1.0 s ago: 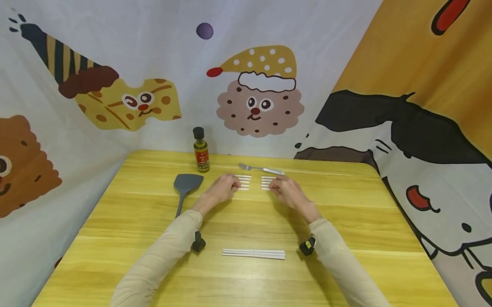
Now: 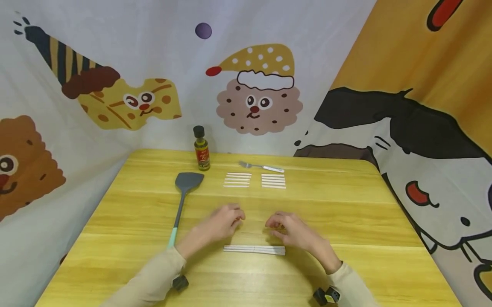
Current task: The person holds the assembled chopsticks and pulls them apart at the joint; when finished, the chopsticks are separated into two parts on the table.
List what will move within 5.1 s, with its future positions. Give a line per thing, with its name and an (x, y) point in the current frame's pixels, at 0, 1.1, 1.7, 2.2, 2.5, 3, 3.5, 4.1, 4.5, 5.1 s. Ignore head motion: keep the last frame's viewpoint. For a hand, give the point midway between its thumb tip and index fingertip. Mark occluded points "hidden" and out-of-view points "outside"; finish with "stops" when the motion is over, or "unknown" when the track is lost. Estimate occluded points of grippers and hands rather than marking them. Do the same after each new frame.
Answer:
white chopstick tip half: (239, 246) (244, 239) (235, 232) (218, 206) (223, 196) (232, 190) (238, 190) stops
white chopstick handle half: (270, 247) (265, 240) (270, 229) (291, 208) (287, 200) (279, 191) (275, 191) stops
left hand: (244, 223) (244, 240) (230, 231) (217, 208) (221, 196) (231, 189) (238, 190) stops
right hand: (270, 232) (265, 241) (277, 228) (294, 210) (290, 200) (281, 191) (277, 190) stops

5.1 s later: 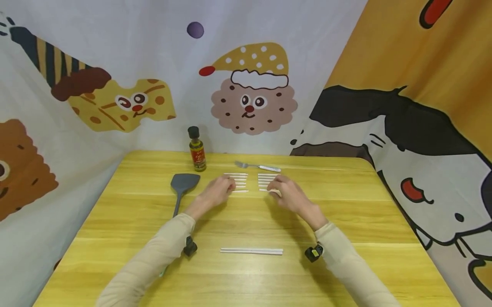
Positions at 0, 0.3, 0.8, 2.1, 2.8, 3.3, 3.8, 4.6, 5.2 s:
white chopstick tip half: (237, 249) (237, 249) (237, 249) (241, 249) (238, 240) (236, 225) (181, 198) (218, 184) (232, 189)
white chopstick handle half: (268, 250) (268, 250) (268, 250) (262, 250) (264, 237) (261, 226) (313, 210) (284, 191) (269, 193)
left hand: (233, 191) (232, 191) (233, 191) (238, 250) (240, 243) (235, 226) (181, 204) (221, 185) (231, 189)
right hand: (270, 192) (270, 194) (271, 197) (265, 251) (266, 238) (264, 227) (315, 212) (287, 192) (273, 193)

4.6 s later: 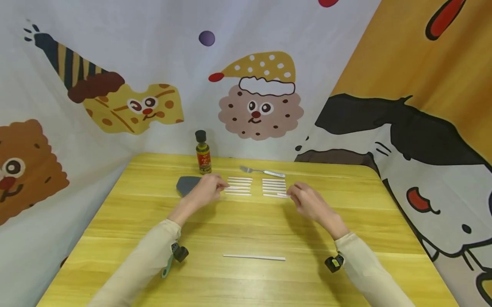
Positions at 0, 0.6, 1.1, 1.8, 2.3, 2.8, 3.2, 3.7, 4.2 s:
white chopstick tip half: (224, 187) (237, 192) (239, 198) stops
white chopstick handle half: (288, 195) (274, 198) stops
white chopstick tip half: (239, 256) (239, 256) (239, 256) (239, 256) (239, 256) (239, 256) (242, 256) (245, 240) (243, 227)
white chopstick handle half: (270, 258) (270, 258) (270, 258) (270, 258) (270, 258) (270, 258) (267, 257) (265, 239) (264, 229)
left hand: (226, 188) (236, 193) (237, 198) (238, 198) (234, 199) (242, 232) (242, 252) (247, 244) (243, 230)
right hand: (291, 197) (278, 197) (276, 200) (277, 201) (278, 206) (273, 242) (265, 257) (267, 241) (266, 231)

